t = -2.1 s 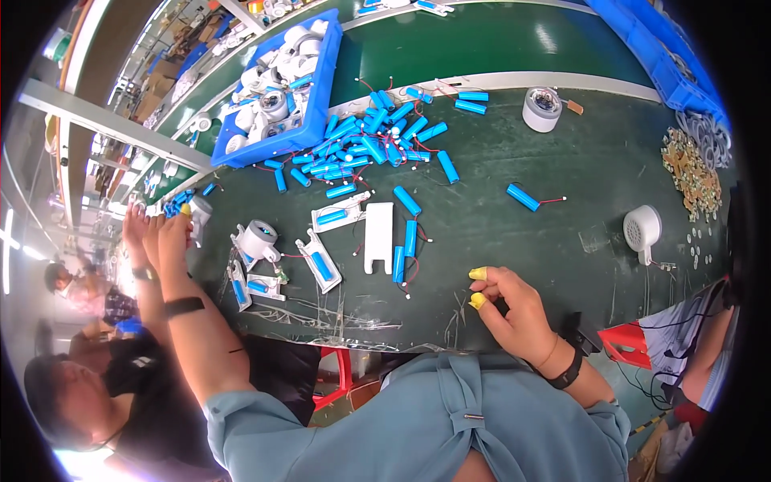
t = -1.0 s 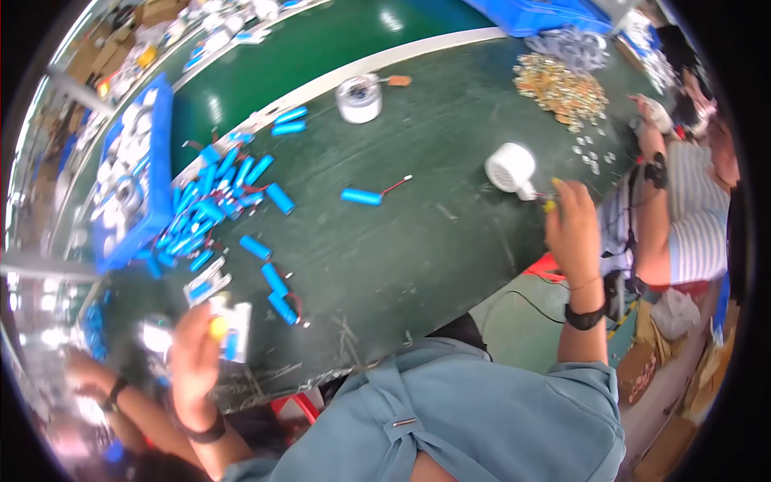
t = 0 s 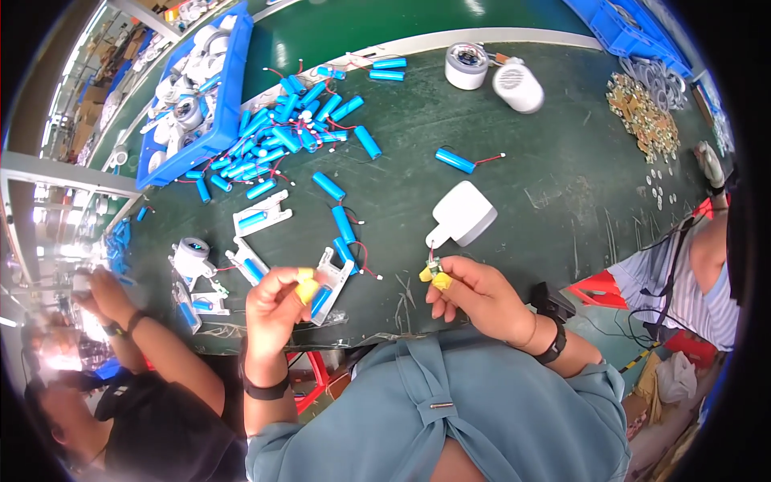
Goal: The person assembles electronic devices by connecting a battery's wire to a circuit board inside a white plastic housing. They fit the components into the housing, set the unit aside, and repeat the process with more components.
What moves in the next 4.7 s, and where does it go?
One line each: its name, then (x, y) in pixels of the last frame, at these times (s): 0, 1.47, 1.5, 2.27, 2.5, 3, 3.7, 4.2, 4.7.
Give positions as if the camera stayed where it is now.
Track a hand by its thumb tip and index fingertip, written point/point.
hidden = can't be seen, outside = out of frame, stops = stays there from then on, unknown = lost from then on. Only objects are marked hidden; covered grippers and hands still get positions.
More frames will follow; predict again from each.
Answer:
white handle shell with battery: (328, 286) (411, 298) (411, 298) (421, 288) (413, 274) (378, 271) (377, 273) (381, 260) (399, 254)
left hand: (311, 287)/(314, 270) (357, 172)/(367, 141) (379, 177)/(397, 149) (410, 294)/(417, 287) (398, 290)/(408, 279) (407, 294)/(412, 280) (403, 288)/(408, 273) (401, 279)/(399, 267) (390, 276)/(392, 262)
right hand: (442, 282)/(428, 284) (454, 306)/(450, 308) (454, 306)/(450, 309) (441, 294)/(429, 296) (442, 290)/(426, 293) (435, 290)/(422, 295) (425, 281)/(427, 283) (414, 287)/(421, 282) (404, 289)/(412, 278)

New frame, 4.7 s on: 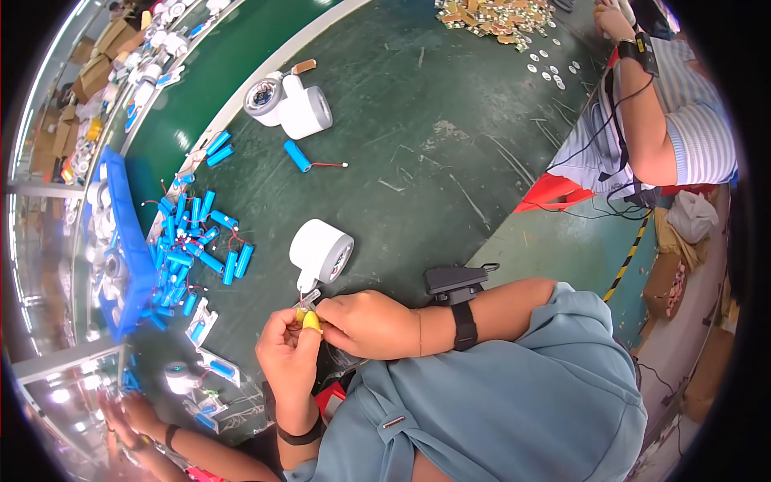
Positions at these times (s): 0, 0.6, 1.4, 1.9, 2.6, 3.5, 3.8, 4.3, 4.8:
white fan head with wired circuit board: (320, 251) (318, 254) (305, 283) (139, 366) (144, 380) stops
white fan head with wired circuit board: (305, 111) (305, 111) (305, 111) (305, 111) (305, 111) (308, 159) (326, 178) (341, 237) (342, 249)
white handle shell with battery: (306, 304) (310, 317) (325, 350) (233, 368) (161, 376) stops
white handle shell with battery: (219, 366) (219, 366) (219, 366) (219, 366) (219, 366) (250, 358) (272, 348) (302, 345) (334, 343)
left hand: (311, 325)/(305, 313) (298, 319)/(301, 309) (280, 349)/(308, 342) (138, 376)/(143, 378) (210, 377)/(205, 367) (223, 371)/(217, 357) (249, 356)/(246, 345) (293, 346)/(286, 336) (340, 338)/(330, 328)
right hand: (325, 331)/(325, 319) (341, 291)/(329, 226) (327, 307)/(302, 246) (354, 288)/(328, 261) (348, 93)/(307, 80) (354, 175)/(344, 177) (375, 216)/(349, 221) (354, 299)/(346, 294) (348, 324)/(347, 331)

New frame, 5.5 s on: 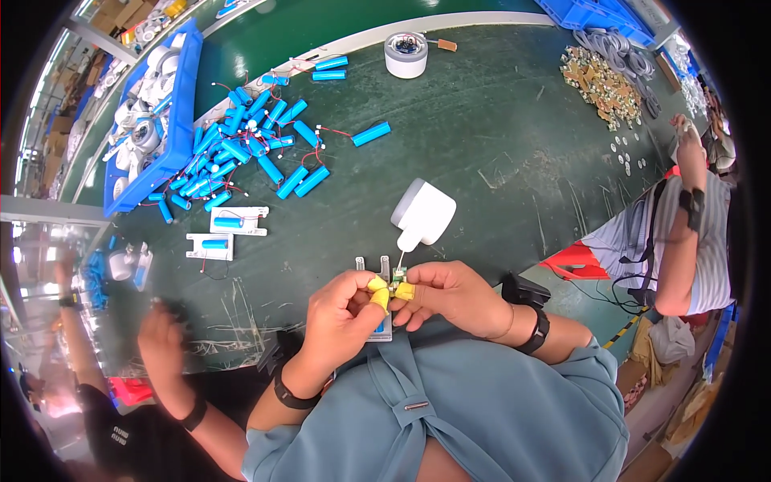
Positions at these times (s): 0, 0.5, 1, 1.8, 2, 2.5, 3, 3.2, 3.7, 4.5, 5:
white fan head with wired circuit board: (423, 212) (421, 216) (421, 218) (417, 219) (414, 222) (422, 245) (428, 254) (424, 253) (390, 276) (122, 266) (118, 260)
white handle shell with battery: (376, 302) (371, 300) (371, 298) (365, 299) (360, 288) (345, 263) (351, 263) (348, 264) (363, 309) (137, 304) (132, 296)
left hand: (374, 301)/(376, 284) (372, 298)/(370, 281) (368, 286)/(371, 274) (368, 291)/(371, 270) (368, 290)/(361, 264) (366, 295)/(370, 270) (371, 298)/(378, 273) (368, 300)/(376, 274) (338, 311)/(344, 283) (88, 311)/(98, 288) (147, 276)/(146, 271)
right hand: (406, 290)/(392, 299) (401, 291)/(393, 299) (396, 281)/(389, 276) (395, 288)/(386, 278) (437, 273)/(434, 241) (438, 274)/(421, 206) (445, 283)/(430, 216) (442, 283)/(424, 215) (404, 241)/(382, 283) (400, 292)/(382, 286) (402, 294)/(384, 287)

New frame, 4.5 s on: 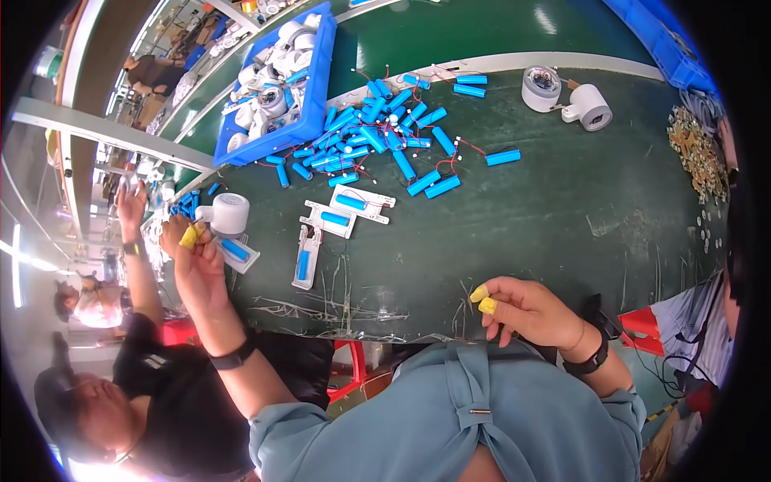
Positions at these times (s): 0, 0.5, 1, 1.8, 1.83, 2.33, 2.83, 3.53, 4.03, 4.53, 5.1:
white fan head with wired circuit board: (589, 107) (589, 107) (589, 107) (576, 162) (571, 172) (540, 221) stops
white handle shell with battery: (236, 252) (230, 242) (226, 235) stops
white handle shell with battery: (305, 258) (305, 258) (308, 274) (361, 281) (376, 282) (444, 293) (461, 292) (453, 287) (471, 300) (482, 311) (482, 300)
left hand: (179, 245)/(196, 227) (245, 229)/(245, 224) (293, 265)/(292, 253) (345, 276)/(346, 265) (359, 278)/(362, 266) (429, 282)/(437, 264) (451, 290)/(461, 279) (442, 286)/(447, 271) (460, 294)/(468, 280) (472, 304)/(480, 291) (461, 288)/(471, 273)
right hand: (493, 308)/(477, 299) (494, 311)/(479, 300) (569, 157)/(569, 150) (570, 203)/(557, 207) (559, 217)/(546, 220) (503, 278)/(487, 271) (501, 281)/(489, 272) (501, 284)/(489, 280) (498, 289)/(487, 284) (496, 300)/(493, 297) (499, 290)/(488, 295)

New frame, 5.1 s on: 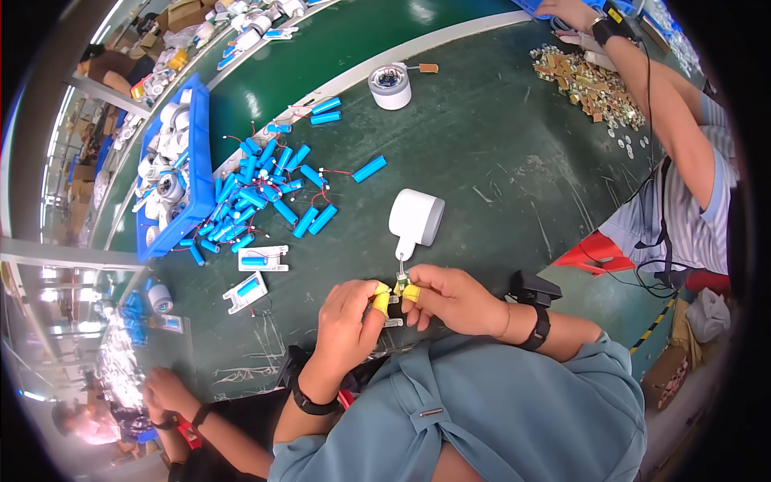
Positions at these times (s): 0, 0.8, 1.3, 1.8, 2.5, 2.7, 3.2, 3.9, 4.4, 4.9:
white fan head with wired circuit board: (416, 217) (411, 236) (414, 225) (410, 225) (400, 228) (399, 228) (402, 242) (163, 325) (168, 347) (168, 347)
white handle shell with battery: (388, 311) (382, 329) (401, 323) (397, 327) (374, 311) (370, 311) (373, 333) (171, 356) (186, 340) (186, 340)
white handle shell with battery: hidden hidden hidden hidden (229, 322) (229, 322) (229, 322) (229, 322) (231, 318) (242, 341)
left hand: (376, 303)/(377, 287) (377, 306)/(384, 296) (386, 307)/(388, 294) (386, 305)/(387, 293) (388, 302)/(385, 289) (384, 302)/(380, 290) (365, 311)/(363, 298) (157, 344)/(156, 339) (236, 322)/(233, 311) (251, 343)/(250, 339)
right hand: (412, 292)/(405, 300) (416, 304)/(405, 302) (413, 299)/(416, 295) (408, 304)/(414, 294) (397, 310)/(407, 301) (398, 313)/(405, 302) (422, 295)/(421, 288) (437, 285)/(430, 285) (443, 287)/(437, 286) (443, 81)/(441, 61)

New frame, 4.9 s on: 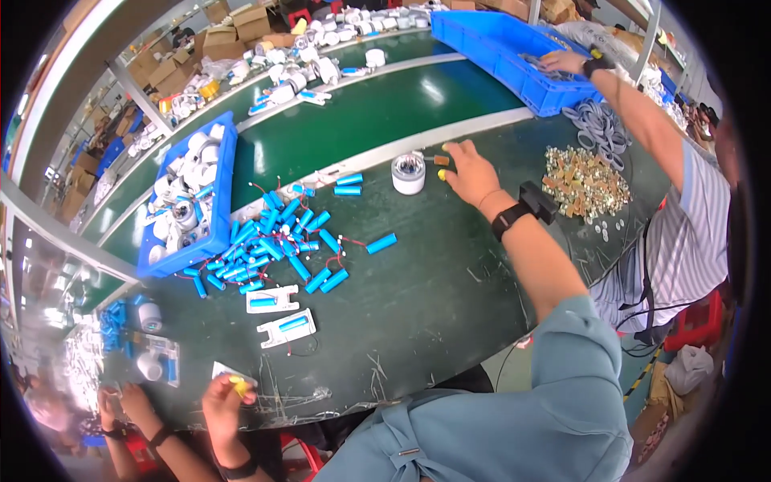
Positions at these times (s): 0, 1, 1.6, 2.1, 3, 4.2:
white fan head with wired circuit board: (408, 172) (406, 291) stops
white handle shell with battery: (233, 378) (384, 372) (330, 367) (335, 366) (331, 373) hidden
left hand: (239, 382)/(239, 378) (380, 366)/(380, 351) (386, 359)/(383, 350) (388, 360)/(389, 347) (388, 362)/(384, 350) (378, 363)/(380, 355)
right hand: (448, 171)/(449, 153) (412, 343)/(401, 347) (406, 346)/(395, 348) (408, 354)/(400, 349) (408, 355)/(399, 357) (403, 356)/(395, 360)

